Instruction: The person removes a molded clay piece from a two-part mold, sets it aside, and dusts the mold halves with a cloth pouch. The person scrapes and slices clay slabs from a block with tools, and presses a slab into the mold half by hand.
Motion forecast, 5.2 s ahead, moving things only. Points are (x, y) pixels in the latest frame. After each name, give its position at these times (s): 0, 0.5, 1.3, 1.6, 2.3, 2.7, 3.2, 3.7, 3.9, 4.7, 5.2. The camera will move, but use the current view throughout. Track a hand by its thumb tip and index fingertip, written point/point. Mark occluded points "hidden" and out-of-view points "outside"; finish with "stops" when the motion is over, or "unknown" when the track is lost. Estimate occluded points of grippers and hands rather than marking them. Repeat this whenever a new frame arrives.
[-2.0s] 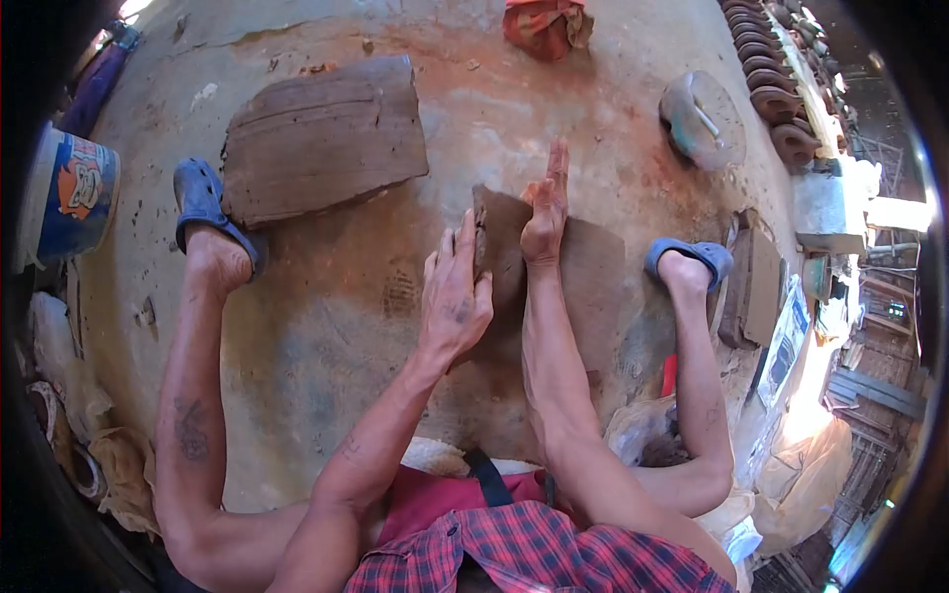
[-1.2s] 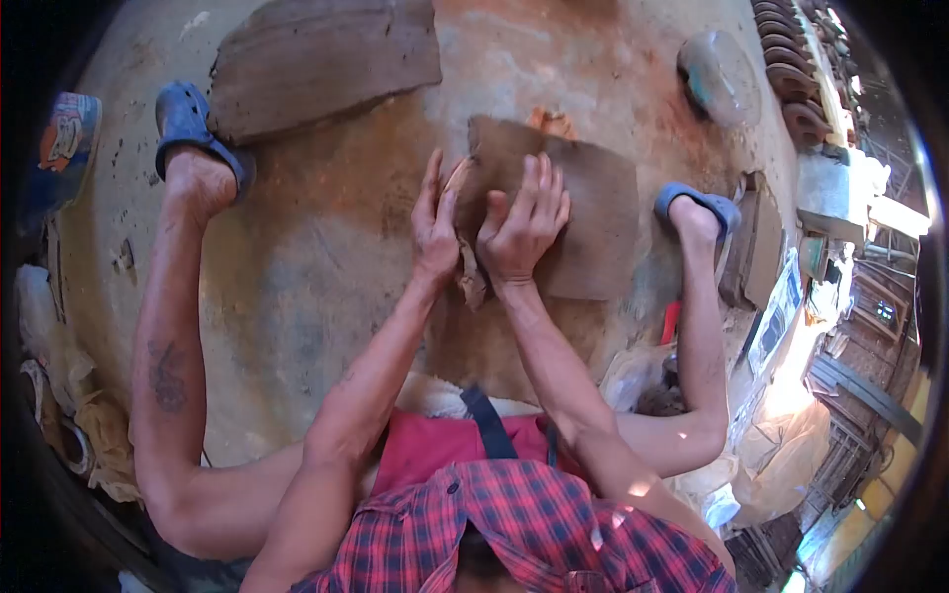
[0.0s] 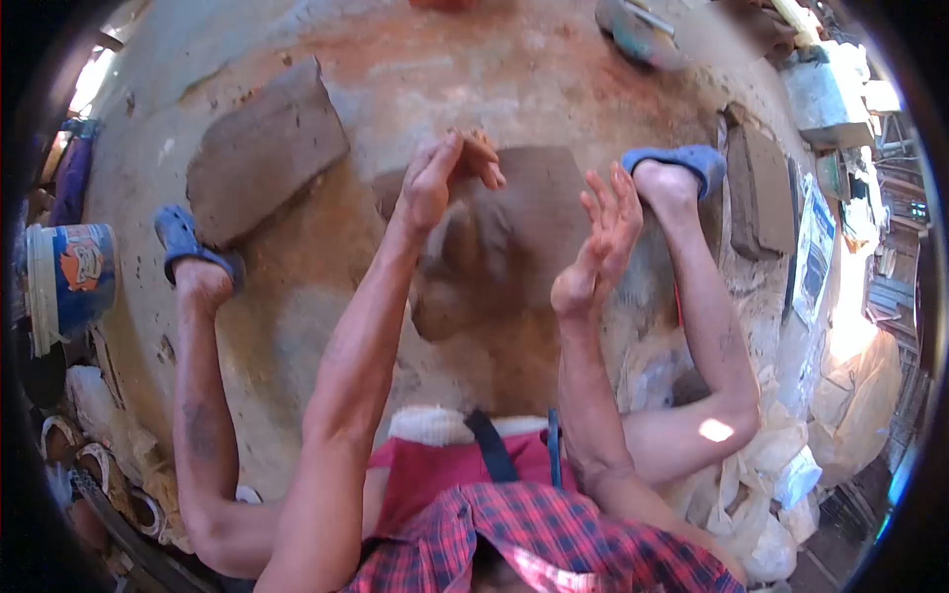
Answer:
left hand: (461, 145)/(491, 171) (431, 190)/(441, 167) (424, 201)/(422, 178) (422, 195)/(426, 174) (418, 200)/(415, 177) (423, 198)/(416, 175) (427, 198)/(422, 176) (438, 209)/(420, 187) (450, 204)/(428, 179) (323, 228)/(319, 203) (384, 236)/(383, 212)
right hand: (605, 248)/(621, 181) (626, 259)/(625, 167) (593, 226)/(591, 158) (599, 177)/(540, 151) (493, 160)/(468, 189) (533, 176)/(506, 160) (503, 221)/(530, 186) (491, 205)/(513, 185) (488, 200)/(508, 169) (405, 236)/(396, 218) (446, 114)/(467, 50)

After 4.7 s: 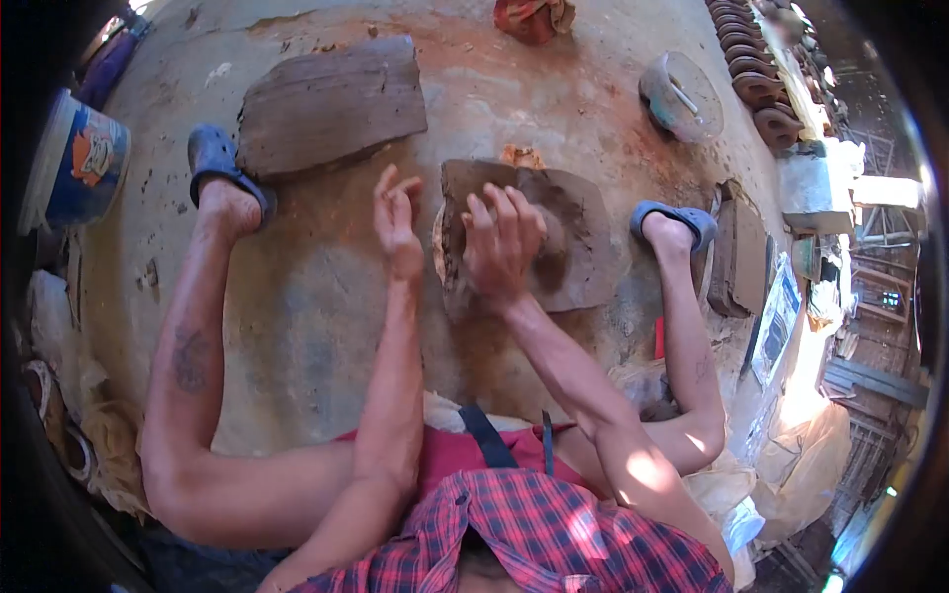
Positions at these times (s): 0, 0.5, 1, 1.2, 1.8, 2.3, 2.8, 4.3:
brown clay slab: (531, 240) (521, 241) (515, 238) (518, 240) (510, 239) (508, 244) (503, 245) (511, 257)
orange-stained mold half: (520, 156) (515, 158) (496, 165) (501, 160) (526, 157) (534, 158) hidden (548, 174)
left hand: (391, 188)/(388, 166) (432, 217)/(434, 196) (434, 213)/(432, 192) (436, 222)/(432, 199) (447, 176)/(454, 160) (477, 204)/(454, 182) (459, 210)/(442, 195) (448, 238)/(411, 234)
right hand: (470, 216)/(474, 196) (560, 126)/(577, 86) (497, 125)/(524, 84) (486, 137)/(502, 92) (498, 188)/(520, 149) (493, 191)/(534, 157) (475, 201)/(509, 157) (461, 222)/(421, 131)

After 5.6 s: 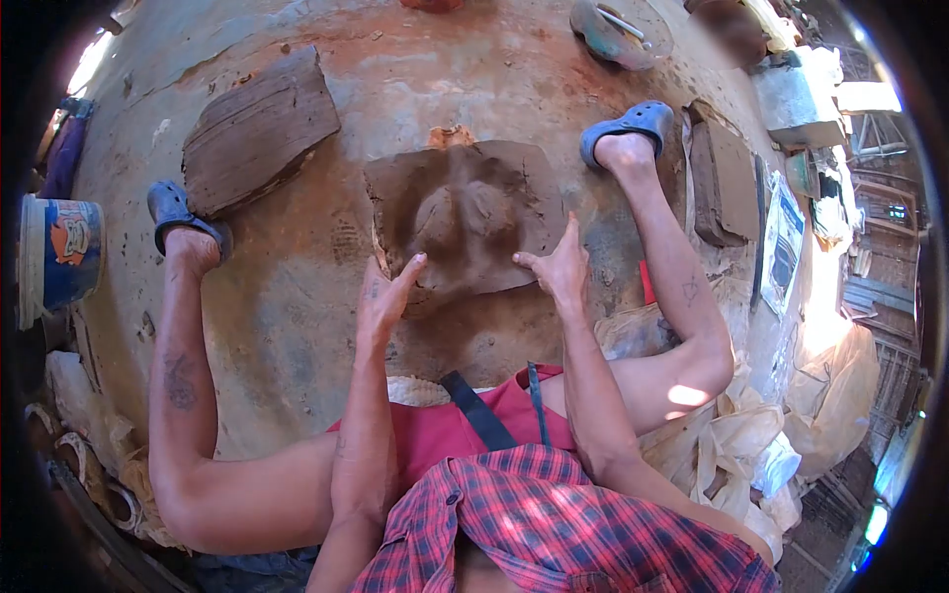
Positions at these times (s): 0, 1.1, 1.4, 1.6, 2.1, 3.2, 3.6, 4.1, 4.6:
left hand: (421, 256)/(392, 254) (414, 249)/(401, 252) (416, 249)/(401, 253) (411, 249)/(401, 256) (408, 249)/(396, 255) (407, 251)/(394, 253) (407, 255)/(394, 256) (410, 259)/(397, 253) (387, 246)/(375, 243)
right hand: (520, 254)/(580, 212) (521, 213)/(560, 221) (518, 201)/(559, 213) (511, 192)/(555, 205) (499, 180)/(557, 181) (461, 165)/(523, 131) (455, 158)/(500, 137) (442, 167)/(437, 109) (453, 162)/(457, 133)

